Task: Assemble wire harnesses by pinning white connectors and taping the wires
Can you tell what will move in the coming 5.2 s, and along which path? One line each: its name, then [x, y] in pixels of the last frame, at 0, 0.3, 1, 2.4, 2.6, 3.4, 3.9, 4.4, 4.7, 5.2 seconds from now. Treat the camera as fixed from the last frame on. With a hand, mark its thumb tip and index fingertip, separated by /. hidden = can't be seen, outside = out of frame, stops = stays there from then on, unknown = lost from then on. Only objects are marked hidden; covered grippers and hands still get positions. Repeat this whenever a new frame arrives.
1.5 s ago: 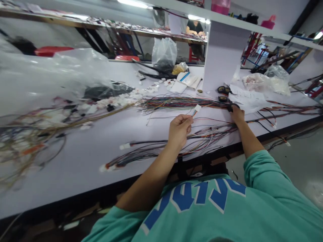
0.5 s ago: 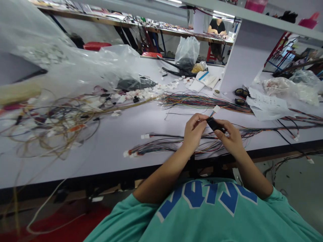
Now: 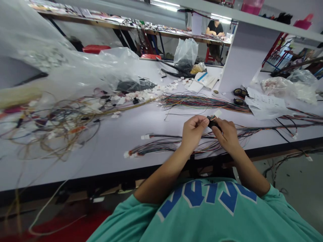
black tape roll: [213, 123] [213, 112] [203, 114] [203, 119] [207, 125] [216, 115] [213, 132] [217, 124] [221, 115] [216, 148]
wire harness with white connectors: [208, 122] [211, 122] [212, 125] [212, 134] [219, 129] [219, 127] [226, 129] [226, 128] [223, 127] [230, 133]
left hand: [211, 119]/[206, 123] [214, 122]/[205, 116] [216, 129]/[210, 127] [209, 122]/[213, 126] [218, 143]/[214, 124] [215, 128]/[213, 122] [225, 153]/[220, 130] [221, 129]/[220, 133] [222, 130]/[219, 119] [222, 171]/[222, 136]
right hand: [211, 127]/[208, 120] [213, 124]/[207, 119] [212, 125]/[207, 121] [214, 130]/[213, 132] [220, 124]/[220, 126] [220, 124]/[221, 127] [226, 122]/[226, 128] [225, 128]/[225, 127] [225, 126]/[228, 127] [232, 125]/[234, 130]

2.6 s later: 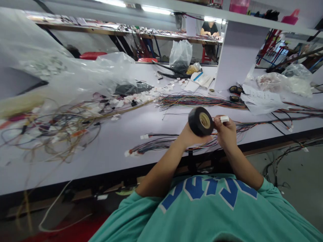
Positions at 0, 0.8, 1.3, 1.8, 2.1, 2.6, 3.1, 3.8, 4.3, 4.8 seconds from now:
black tape roll: [201, 121] [210, 111] [207, 127] [212, 120] [215, 110] [211, 141] [213, 124] [204, 121] [209, 119] [205, 117]
wire harness with white connectors: [214, 124] [213, 122] [220, 124] [220, 123] [217, 121] [223, 127] [220, 126] [218, 128] [218, 127] [216, 129]
left hand: [212, 137]/[208, 119] [210, 124]/[208, 118] [220, 145]/[215, 125] [216, 125]/[215, 128] [216, 125]/[213, 115] [217, 162]/[216, 130] [215, 127]/[215, 131] [215, 132]/[211, 124] [214, 128]/[214, 131] [214, 124]/[212, 122]
right hand: [214, 119]/[215, 121] [214, 119]/[216, 122] [220, 117]/[220, 123] [218, 122]/[219, 122] [219, 120]/[222, 122] [225, 118]/[228, 124] [220, 123]/[222, 120] [219, 124]/[223, 129] [220, 125]/[225, 127] [216, 128]/[219, 133]

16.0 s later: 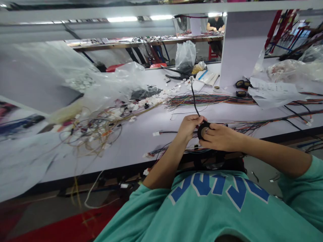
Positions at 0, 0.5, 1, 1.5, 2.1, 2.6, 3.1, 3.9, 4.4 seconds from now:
black tape roll: [204, 132] [211, 121] [212, 125] [210, 126] [210, 114] [205, 133] [206, 133] [205, 133] [214, 130]
wire harness with white connectors: [199, 117] [204, 120] [205, 124] [203, 125] [209, 118] [207, 117] [205, 119] stops
left hand: [205, 118]/[205, 122] [204, 120]/[208, 119] [211, 122]/[205, 127] [206, 124]/[205, 132] [209, 120]/[206, 118] [208, 120]/[204, 125] [208, 121]/[206, 126] stops
right hand: [206, 142]/[203, 142] [213, 121]/[207, 120] [211, 125]/[209, 126] [210, 126]/[209, 127] [206, 121]/[204, 120] [214, 125]/[209, 116] [207, 147]/[204, 147] [205, 148]/[204, 148] [213, 143]/[208, 136]

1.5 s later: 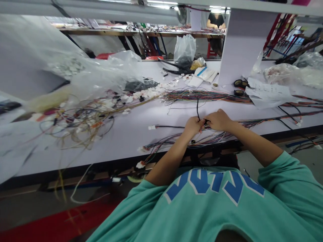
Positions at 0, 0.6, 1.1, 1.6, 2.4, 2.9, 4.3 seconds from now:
black tape roll: [207, 122] [208, 111] [203, 129] [203, 129] [203, 129] [212, 126] [207, 120]
wire harness with white connectors: [201, 121] [208, 114] [205, 113] [203, 115] [203, 115] [204, 117] [207, 113]
left hand: [204, 120]/[202, 128] [207, 116]/[204, 114] [206, 116]/[202, 121] [206, 118]/[204, 122] [206, 118]/[202, 123] [207, 118]/[204, 124] [207, 113]/[208, 113]
right hand: [208, 122]/[206, 123] [204, 117]/[202, 116] [212, 121]/[207, 113] [204, 142]/[201, 142] [202, 143]/[201, 143] [210, 139]/[206, 132] [210, 118]/[209, 118]

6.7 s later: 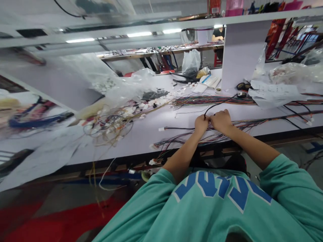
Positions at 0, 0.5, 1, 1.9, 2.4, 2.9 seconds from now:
black tape roll: [213, 120] [224, 111] [229, 109] stops
right hand: [212, 118]/[212, 120] [217, 116]/[217, 118] [225, 111]/[225, 113] stops

